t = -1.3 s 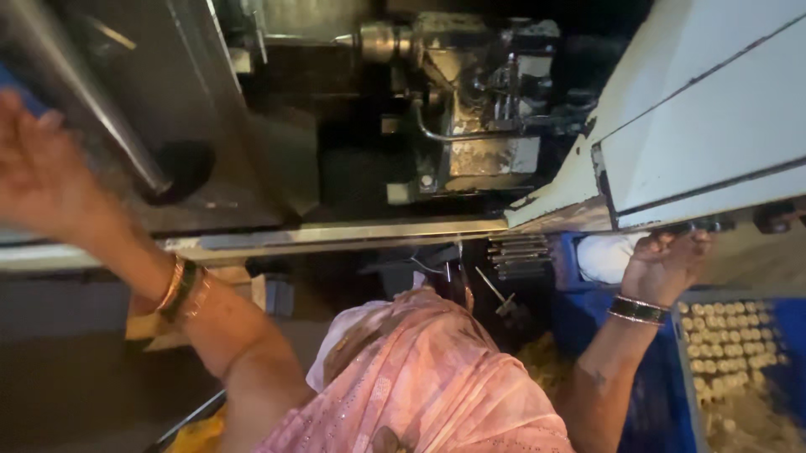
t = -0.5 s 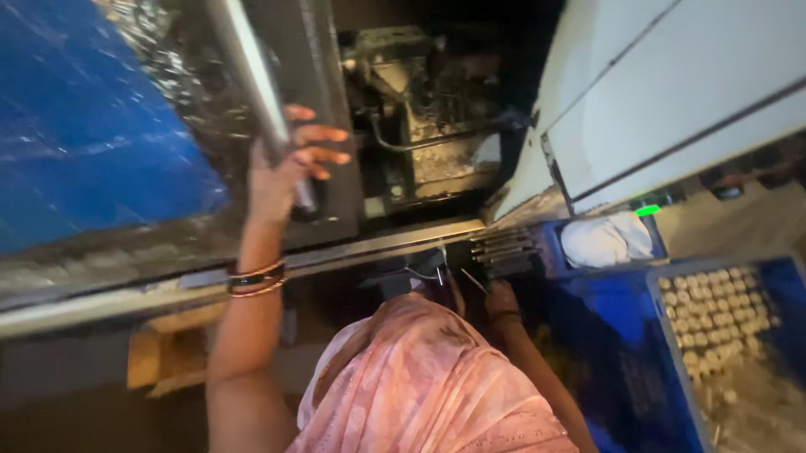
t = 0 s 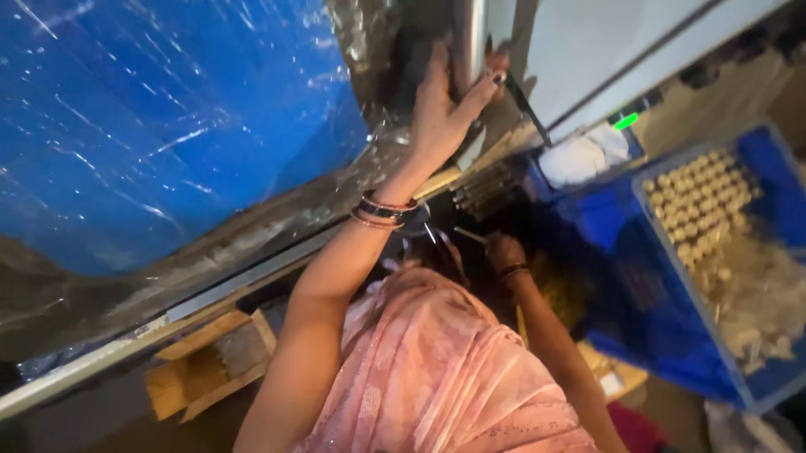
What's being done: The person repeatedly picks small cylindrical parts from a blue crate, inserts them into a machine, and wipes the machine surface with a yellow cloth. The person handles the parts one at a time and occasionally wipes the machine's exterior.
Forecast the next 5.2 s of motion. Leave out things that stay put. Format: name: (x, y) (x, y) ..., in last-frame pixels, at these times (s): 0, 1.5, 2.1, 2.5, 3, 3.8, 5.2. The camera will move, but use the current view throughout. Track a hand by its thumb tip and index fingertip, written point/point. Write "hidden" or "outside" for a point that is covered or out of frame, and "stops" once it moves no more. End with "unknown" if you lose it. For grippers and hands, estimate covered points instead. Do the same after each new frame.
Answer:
sliding machine door with blue window and steel handle: (176, 138) (240, 148) stops
machined steel pin: (472, 237) (517, 262) (519, 255) (520, 249) (518, 240) (504, 250) (514, 249)
small slotted metal gauge: hidden (488, 253) (487, 246) (494, 243) (512, 249) (489, 252) (464, 256)
left hand: (485, 86)/(469, 57) (485, 269)/(495, 250) (489, 244)/(490, 244) (490, 244)/(497, 234) (505, 246)/(517, 231) (498, 235)/(493, 249) (471, 230)/(475, 237)
right hand: (482, 233)/(481, 238) (502, 264)/(508, 266) (510, 280)/(513, 284) (512, 243)/(507, 235) (495, 256)/(510, 239) (497, 262)/(495, 253) (499, 242)/(507, 240)

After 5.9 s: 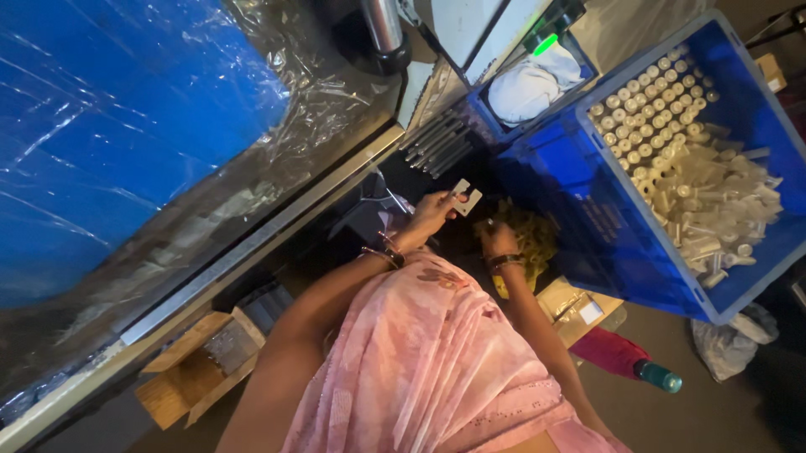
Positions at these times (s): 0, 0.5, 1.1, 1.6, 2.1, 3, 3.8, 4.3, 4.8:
machined steel pin: (490, 224) (480, 214) (472, 191) (516, 197) (450, 199) (483, 195) (454, 196) (516, 180) (488, 195)
small slotted metal gauge: (465, 198) (468, 197) (472, 204) (431, 188) (425, 188) hidden (443, 199) (431, 184) (416, 191)
notched metal gauge plate: hidden hidden hidden (464, 205) (420, 205) hidden (432, 218) (423, 215) (413, 212)
left hand: (459, 193)/(468, 197) (457, 192)/(468, 200) (463, 195)/(463, 210) (427, 163)/(426, 185) (420, 166)/(441, 171) (450, 202)/(449, 189) (439, 180)/(447, 192) (423, 159)/(433, 183) (411, 175)/(424, 176)
right hand: (472, 215)/(482, 213) (475, 217)/(473, 216) (451, 213)/(471, 181) (481, 195)/(485, 197) (461, 201)/(457, 194) (461, 210)/(473, 203) (464, 199)/(459, 196) (486, 178)/(499, 193) (486, 201)/(488, 193)

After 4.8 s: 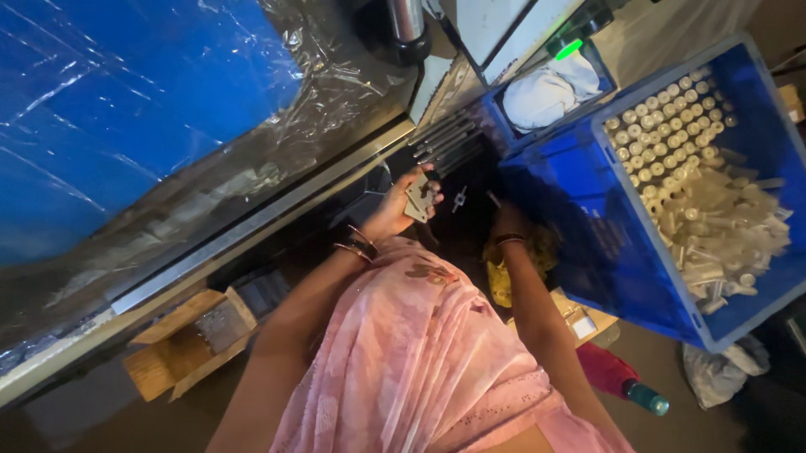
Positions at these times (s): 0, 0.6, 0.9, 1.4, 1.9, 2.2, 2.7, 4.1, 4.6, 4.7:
machined steel pin: (494, 200) (517, 171) (501, 185) (468, 192) (463, 189) (461, 183) (501, 182) (580, 229) (782, 142) (756, 145)
small slotted metal gauge: (422, 189) (446, 189) (459, 190) (454, 200) (451, 199) (453, 198) (498, 203) hidden hidden hidden
notched metal gauge plate: (417, 209) (428, 219) (439, 218) (437, 221) (436, 219) (440, 221) (461, 232) (479, 208) stops
left hand: (418, 172)/(432, 174) (445, 188)/(445, 189) (453, 182)/(458, 190) (448, 183)/(461, 192) (444, 181)/(454, 191) (447, 184)/(462, 197) (472, 196)/(479, 209) (504, 162)/(507, 154) (648, 153)/(704, 135) (645, 145)/(698, 129)
right hand: (491, 206)/(493, 198) (490, 174)/(508, 177) (469, 193)/(487, 199) (479, 202)/(478, 189) (475, 198)/(472, 185) (473, 194)/(472, 181) (469, 206)/(493, 190) (576, 236)/(576, 235) (755, 138)/(762, 139) (737, 142)/(744, 140)

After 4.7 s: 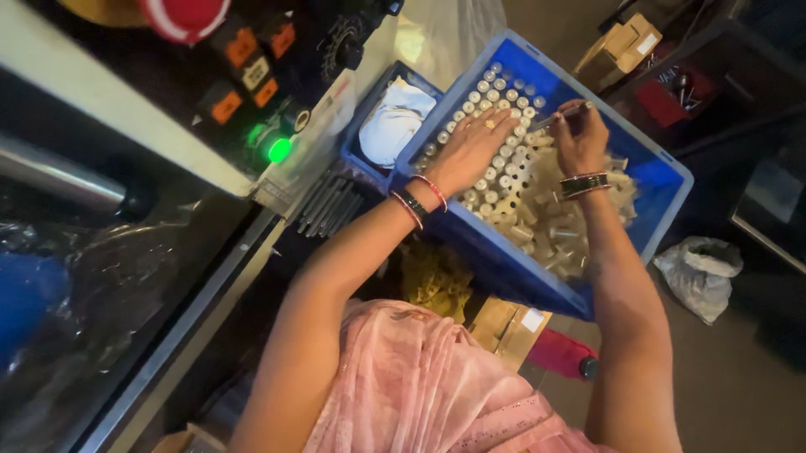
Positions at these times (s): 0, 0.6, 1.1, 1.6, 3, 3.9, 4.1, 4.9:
machined steel pin: (574, 111) (584, 115) (567, 115) (541, 127) hidden hidden hidden hidden
short steel pin: hidden hidden hidden hidden hidden (356, 278) (396, 247) (346, 250)
left hand: (482, 148)/(515, 119) (494, 159)/(522, 128) (505, 164)/(515, 132) (503, 156)/(510, 130) (316, 290)/(309, 268) (343, 277)/(312, 279) (296, 260)/(265, 270) (293, 247)/(312, 252)
right hand: (559, 114)/(563, 110) (563, 122)/(569, 118) (549, 121)/(559, 117) (538, 123)/(538, 122) (339, 210)/(342, 208) (379, 275)/(375, 267) (409, 257)/(410, 256) (350, 255)/(355, 254)

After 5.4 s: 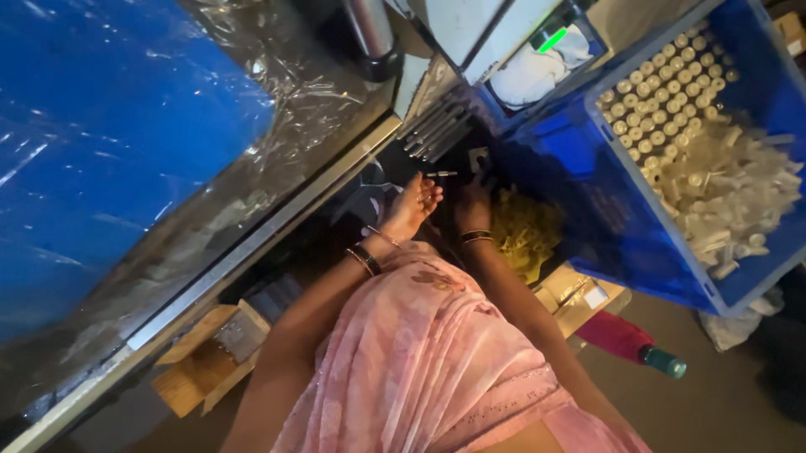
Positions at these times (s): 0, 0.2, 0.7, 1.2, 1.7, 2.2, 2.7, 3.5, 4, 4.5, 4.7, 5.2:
yellow cloth: (524, 233) (524, 233) (524, 233) (519, 253) (526, 250) (498, 177) (454, 154) (386, 214) (409, 181) outside outside (433, 177)
left hand: (420, 167)/(433, 178) (422, 173)/(435, 184) (410, 169)/(443, 180) (442, 164)/(481, 180) (470, 160)/(491, 172) (492, 170)/(512, 164) (457, 166)/(464, 153) (364, 167)/(397, 165) (374, 189)/(399, 172) (383, 186)/(408, 175) (379, 180)/(408, 169) (382, 173)/(403, 162)
right hand: (455, 186)/(457, 174) (460, 179)/(490, 166) (462, 161)/(475, 141) (534, 238)/(533, 231) (551, 234)/(556, 228) (501, 147)/(503, 128) (434, 155)/(429, 142) (382, 225)/(383, 177) (443, 129)/(452, 110) outside outside (477, 137)/(441, 107)

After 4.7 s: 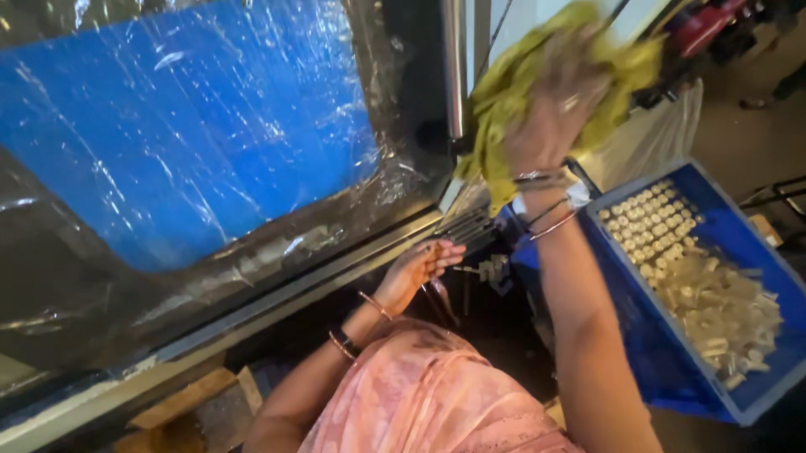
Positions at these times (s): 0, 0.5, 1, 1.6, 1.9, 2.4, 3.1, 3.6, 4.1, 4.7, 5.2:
yellow cloth: (548, 94) (469, 255) (412, 264) (402, 274) (386, 269) (408, 276) (409, 267) (399, 285) (375, 255) (441, 259) (389, 275)
left hand: (429, 246)/(451, 245) (423, 257)/(440, 254) (415, 241)/(445, 233) (408, 262)/(430, 250) (386, 242)/(406, 228) (403, 252)/(418, 236) (418, 244)/(430, 232) (416, 290)/(426, 274) (385, 234)/(397, 225) (437, 251)/(450, 246) (402, 258)/(401, 243)
right hand: (511, 91)/(556, 41) (510, 220)/(484, 200) (528, 225)/(479, 214) (394, 275)/(407, 231) (400, 309)/(398, 259) (406, 286)/(404, 253) (472, 228)/(432, 222) (387, 302)/(386, 258) (438, 282)/(430, 264) (419, 273)/(421, 249) (418, 301)/(420, 266)

